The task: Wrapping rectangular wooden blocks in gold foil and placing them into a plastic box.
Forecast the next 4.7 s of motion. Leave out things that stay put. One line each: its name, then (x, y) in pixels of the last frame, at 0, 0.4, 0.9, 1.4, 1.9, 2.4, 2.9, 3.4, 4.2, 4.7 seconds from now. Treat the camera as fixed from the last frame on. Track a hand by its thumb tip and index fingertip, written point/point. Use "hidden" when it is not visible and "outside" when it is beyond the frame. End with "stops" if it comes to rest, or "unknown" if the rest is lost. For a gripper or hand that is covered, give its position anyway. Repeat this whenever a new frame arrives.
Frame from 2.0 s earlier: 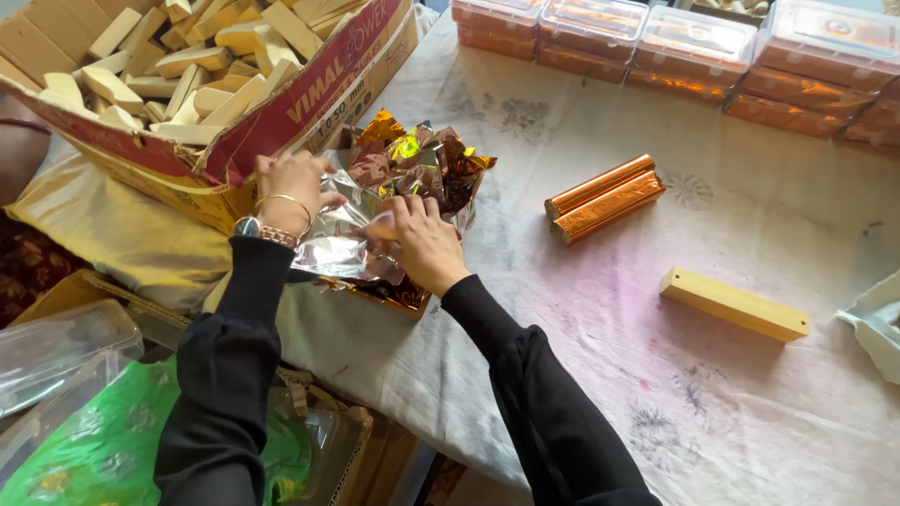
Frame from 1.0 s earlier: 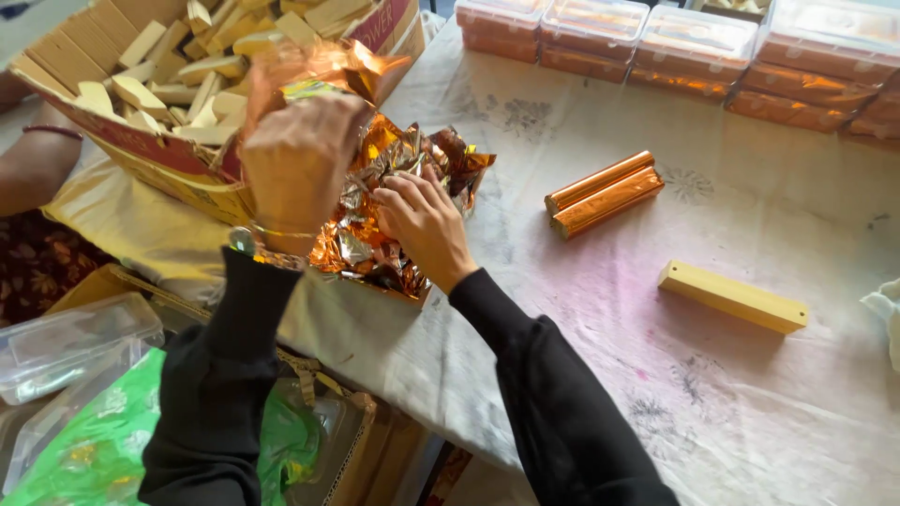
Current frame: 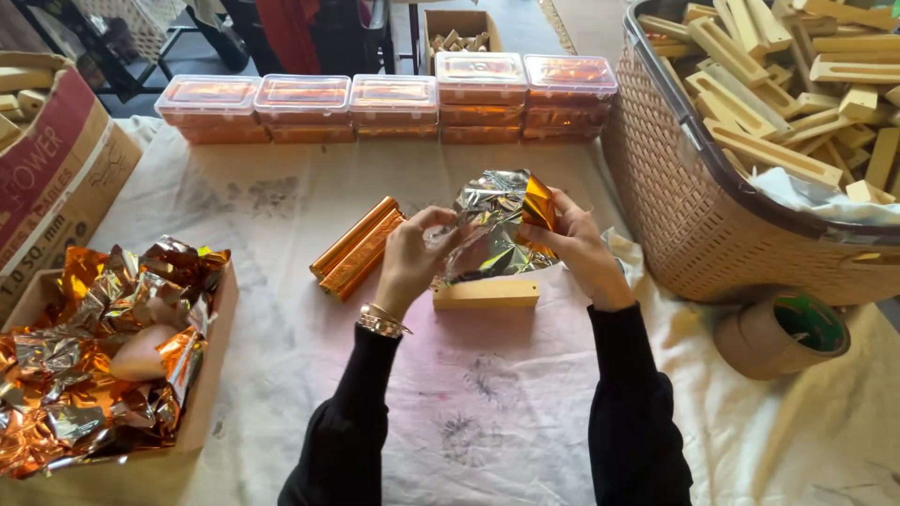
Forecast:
gold and silver foil sheet: (499, 222) (481, 211) (445, 197) (391, 199) (370, 198) (470, 266) (481, 272) (468, 247) stops
rectangular wooden block: (485, 294) (485, 294) (485, 294) (478, 291) (498, 283) (559, 237) (513, 254) (496, 274) (481, 297) (485, 298)
left hand: (467, 228)/(447, 206) (434, 214)/(424, 214) (467, 216)/(456, 211) (396, 199)/(389, 194) (404, 210)/(406, 195) (509, 316)/(503, 315) (502, 337)/(489, 326) (453, 326)/(440, 266) (452, 320)/(450, 267) (450, 319)/(453, 264)
right hand: (524, 228)/(525, 190) (539, 214)/(539, 186) (482, 234)/(487, 180) (475, 303)/(468, 260) (502, 303)/(501, 276) (561, 264)/(575, 230) (521, 277)/(524, 249) (506, 292)/(506, 269) (501, 315)/(488, 281) (533, 307)/(521, 277)

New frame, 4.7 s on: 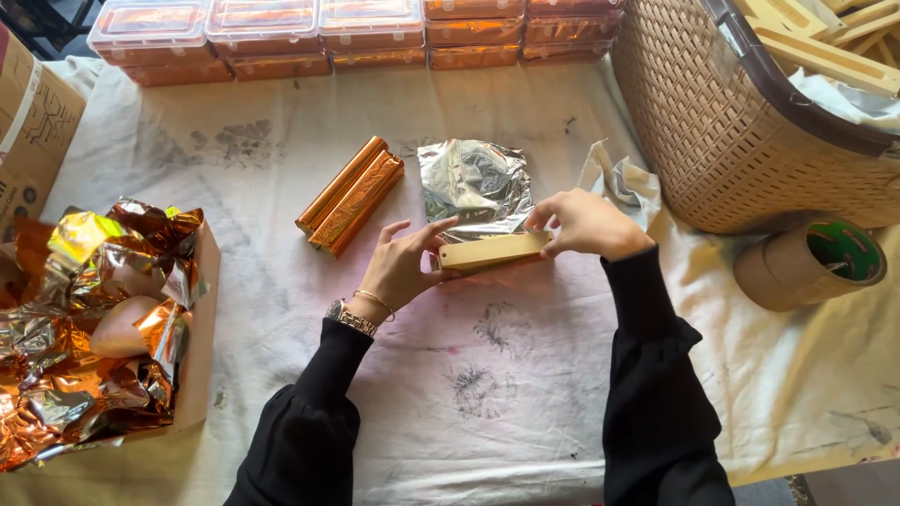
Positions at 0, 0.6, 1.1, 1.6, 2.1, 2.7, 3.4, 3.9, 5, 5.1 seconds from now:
gold and silver foil sheet: (475, 194) (478, 194) (476, 194) (477, 193) (484, 194) (484, 201) (481, 210) (482, 210) (510, 222) (508, 218)
left hand: (456, 276)/(456, 217) (447, 269)/(456, 217) (446, 272)/(450, 213) (450, 274)/(451, 219) (449, 270)/(458, 243) (451, 255)/(447, 233) (450, 251)/(442, 248) (468, 264)/(461, 246) (470, 270)/(475, 252) (470, 271)/(475, 253)
right hand: (545, 258)/(530, 227) (567, 257)/(540, 232) (552, 272)/(532, 229) (545, 273)/(523, 227) (537, 261)/(523, 228) (535, 249)/(528, 221) (535, 232)/(532, 231) (534, 234)/(532, 234) (532, 182)/(529, 159) (528, 177)/(524, 152)

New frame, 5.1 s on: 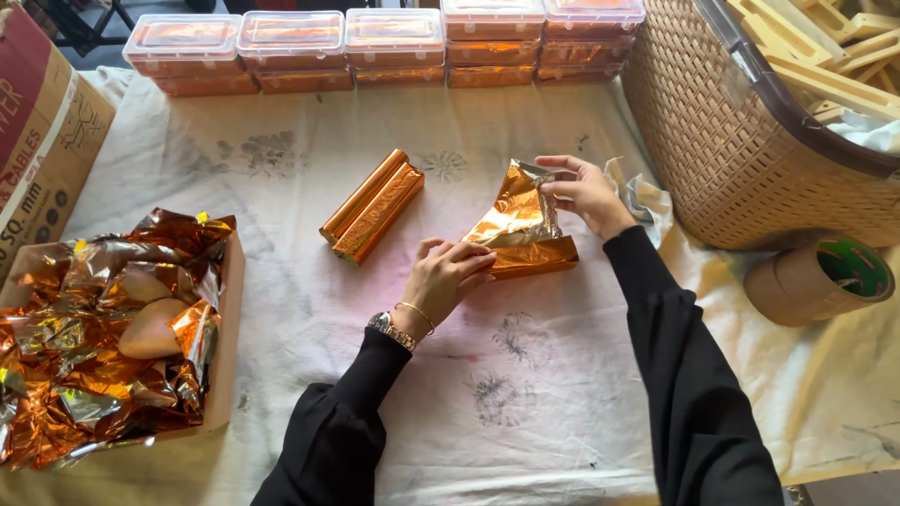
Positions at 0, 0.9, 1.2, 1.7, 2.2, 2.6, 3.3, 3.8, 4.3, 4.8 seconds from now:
gold and silver foil sheet: (523, 225) (486, 215) (501, 216) (495, 213) (495, 214) (494, 217) (493, 218) (498, 220) (502, 226) (496, 218)
left hand: (487, 275)/(492, 258) (489, 273)/(492, 256) (488, 273)/(492, 256) (492, 270)/(494, 251) (479, 276)/(488, 243) (479, 275)/(485, 244) (475, 256)/(462, 234) (453, 233)/(424, 206) (463, 224)/(435, 209) (458, 217)/(444, 216)
right hand: (543, 186)/(539, 162) (505, 218)/(497, 200) (531, 170)/(535, 157) (530, 283)/(529, 240) (537, 266)/(526, 231) (533, 266)/(524, 232) (529, 264)/(538, 219) (528, 265)/(540, 219) (528, 269)/(541, 231) (530, 267)/(541, 232)

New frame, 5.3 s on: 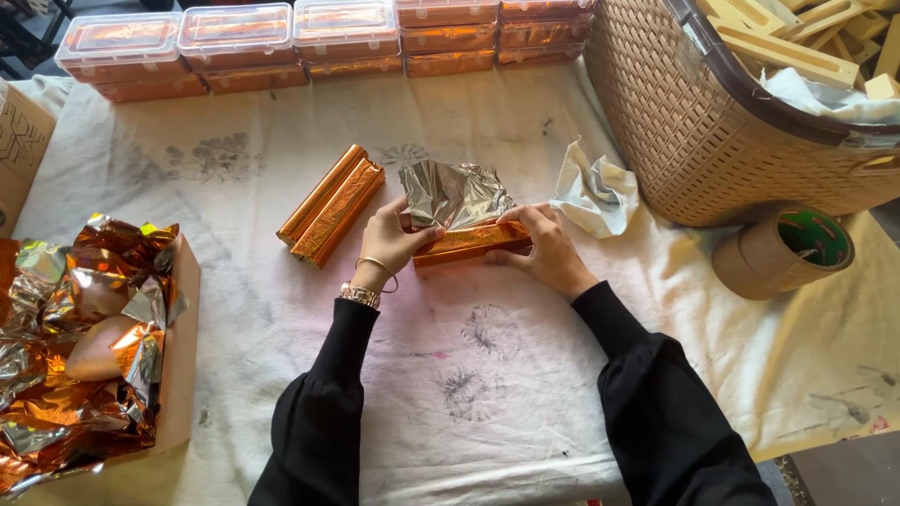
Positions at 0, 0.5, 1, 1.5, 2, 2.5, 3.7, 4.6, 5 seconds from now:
gold and silver foil sheet: (460, 208) (462, 208) (468, 206) (472, 213) (477, 219) (472, 230) (483, 237) stops
left hand: (442, 231)/(425, 211) (442, 231)/(426, 201) (442, 231)/(433, 209) (442, 232)/(430, 226) (441, 245)/(430, 235) (442, 240)/(428, 231) (447, 242)/(452, 238) (461, 249)/(450, 242) (461, 243)/(455, 239)
right hand: (491, 255)/(503, 220) (512, 221)/(520, 183) (514, 229)/(530, 172) (511, 234)/(521, 176) (509, 245)/(512, 190) (511, 232)/(507, 218) (506, 244)/(500, 219) (508, 237)/(500, 222) (505, 230)/(504, 218)

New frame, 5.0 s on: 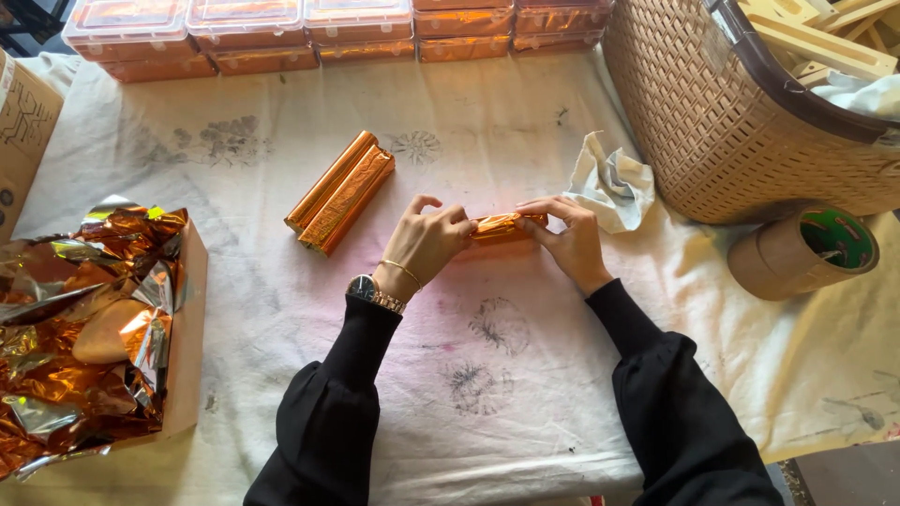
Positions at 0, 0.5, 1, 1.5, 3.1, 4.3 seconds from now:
gold and silver foil sheet: (499, 226) (497, 228) (500, 222) (441, 202) (386, 185) (385, 205)
rectangular wooden block: (496, 229) (494, 230) (497, 223) (438, 204) (386, 188) (385, 205)
small white cloth: (610, 183) (610, 183) (610, 183) (610, 183) (610, 183) (537, 215)
left hand: (475, 234)/(469, 230) (469, 228)/(464, 225) (467, 234)/(467, 217) (421, 230)/(400, 222) (374, 218)/(359, 208) (462, 191)/(454, 161)
right hand: (520, 222)/(520, 209) (516, 231)/(514, 212) (537, 206)/(531, 191) (531, 208)/(523, 197) (519, 217)/(516, 202) (560, 213)/(549, 206)

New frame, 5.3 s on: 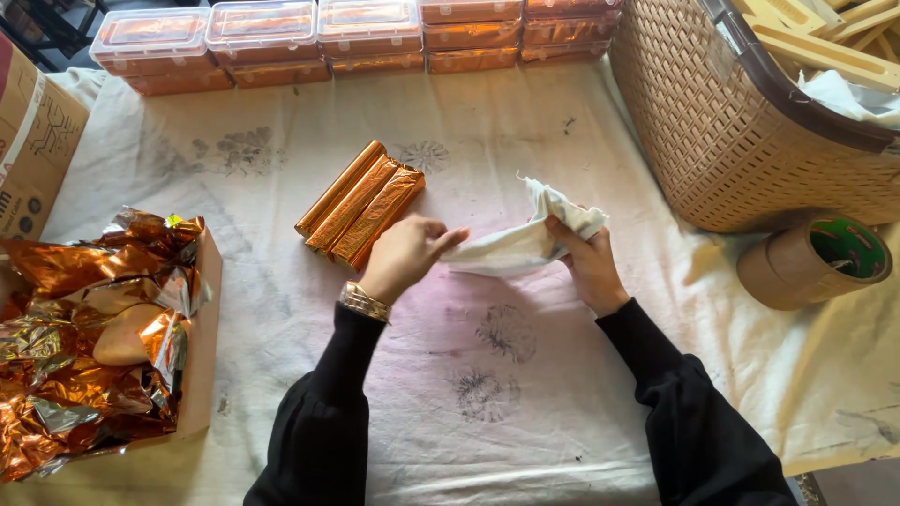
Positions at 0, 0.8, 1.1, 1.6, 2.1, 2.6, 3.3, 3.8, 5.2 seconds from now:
small white cloth: (532, 233) (505, 223) (504, 210) (514, 238) (535, 201) (536, 224) (516, 229) (509, 243) (549, 244)
left hand: (467, 240)/(455, 238) (482, 207)/(475, 215) (491, 212)/(492, 217) (513, 242)/(516, 233) (490, 210)/(481, 212) (493, 213)/(488, 193) (522, 252)/(518, 223) (504, 232)/(492, 224) outside
right hand: (552, 222)/(546, 212) (552, 220)/(527, 222) (548, 230)/(540, 223) (545, 230)/(546, 218) (602, 200)/(590, 210) (562, 228)/(571, 184) (503, 262)/(529, 207) (519, 251)/(527, 204) (552, 243)/(558, 228)

